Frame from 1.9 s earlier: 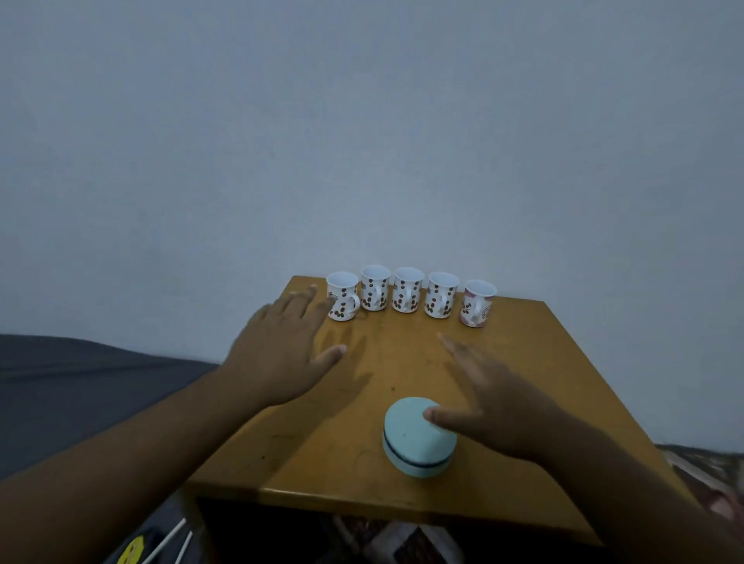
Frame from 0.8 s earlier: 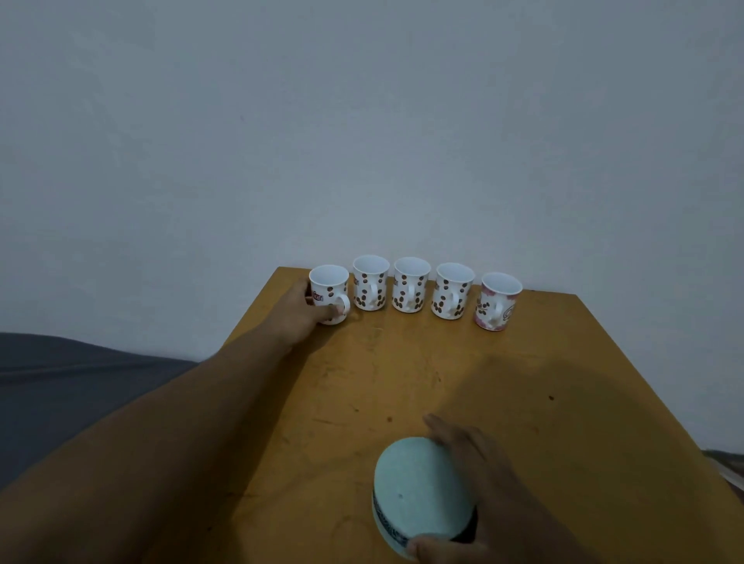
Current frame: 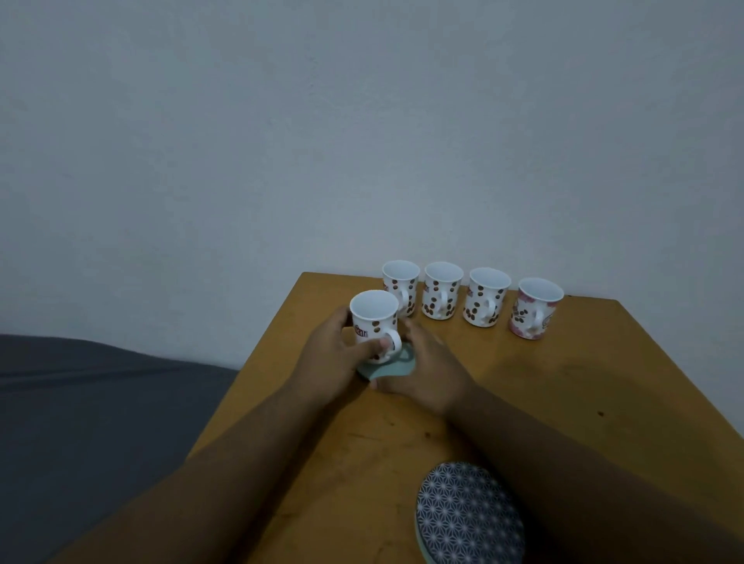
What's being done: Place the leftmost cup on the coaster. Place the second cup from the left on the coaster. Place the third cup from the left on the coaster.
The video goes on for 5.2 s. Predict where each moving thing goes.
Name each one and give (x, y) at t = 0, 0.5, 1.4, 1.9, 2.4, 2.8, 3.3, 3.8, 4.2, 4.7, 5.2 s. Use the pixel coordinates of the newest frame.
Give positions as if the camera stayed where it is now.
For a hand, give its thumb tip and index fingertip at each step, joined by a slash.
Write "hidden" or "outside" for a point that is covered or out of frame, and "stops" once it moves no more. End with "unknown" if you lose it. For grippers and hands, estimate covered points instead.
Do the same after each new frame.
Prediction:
white mug with brown spots: (375, 324) (389, 329) (452, 351) stops
white mug with brown spots: (401, 285) (401, 285) (406, 291) (406, 262) (463, 294) (474, 325) (474, 337) stops
white mug with brown spots: (441, 290) (441, 290) (441, 290) (441, 290) (441, 290) (441, 290) (441, 290) (441, 290) (445, 288) (473, 229) (552, 329)
dark patterned coaster: (468, 516) (468, 516) (500, 451) (510, 433) (467, 369) (464, 368) (464, 371) (472, 373) stops
round teal coaster: hidden hidden hidden (456, 524) (456, 524) (456, 524) (456, 524) (456, 524) (457, 521) (535, 387) (529, 378)
left hand: (385, 338)/(371, 306) (398, 345)/(379, 308) (427, 275)/(402, 245) (417, 251)/(392, 208) (484, 282)/(451, 224) (494, 315)/(470, 258) (498, 332)/(468, 279) (461, 267)/(439, 236) (453, 285)/(436, 242) (491, 215)/(458, 165) (575, 321)/(555, 262)

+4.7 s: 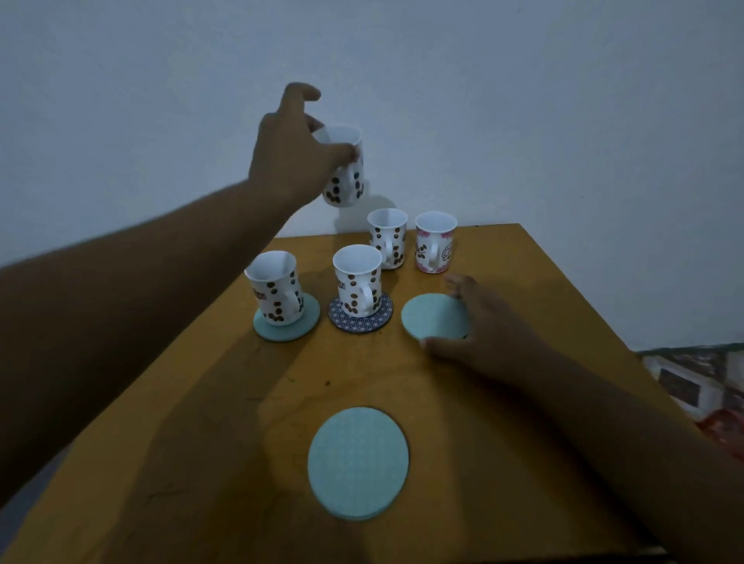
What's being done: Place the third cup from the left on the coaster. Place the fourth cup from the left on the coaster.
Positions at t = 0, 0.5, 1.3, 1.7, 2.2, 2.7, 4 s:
white mug with brown spots: (342, 166) (435, 258) (435, 279) stops
white mug with brown spots: (387, 237) (387, 237) (387, 237) (393, 242) (326, 160) (274, 299) (322, 360)
round teal coaster: (358, 462) (358, 462) (358, 462) (359, 459) (364, 401) (322, 372) (322, 379)
round teal coaster: hidden hidden hidden hidden (351, 471) (351, 471) (407, 370)
left hand: (356, 148)/(316, 95) (450, 246)/(429, 190) (414, 203)/(389, 173) (401, 227)/(383, 194) (334, 142)/(312, 87) (285, 298)/(265, 216) (455, 216)/(434, 172)
right hand: (416, 345)/(443, 275) (414, 328)/(442, 264) (405, 427)/(424, 340) (338, 517)/(355, 367) (347, 472)/(351, 339) (311, 417)/(325, 312) (392, 400)/(408, 318)

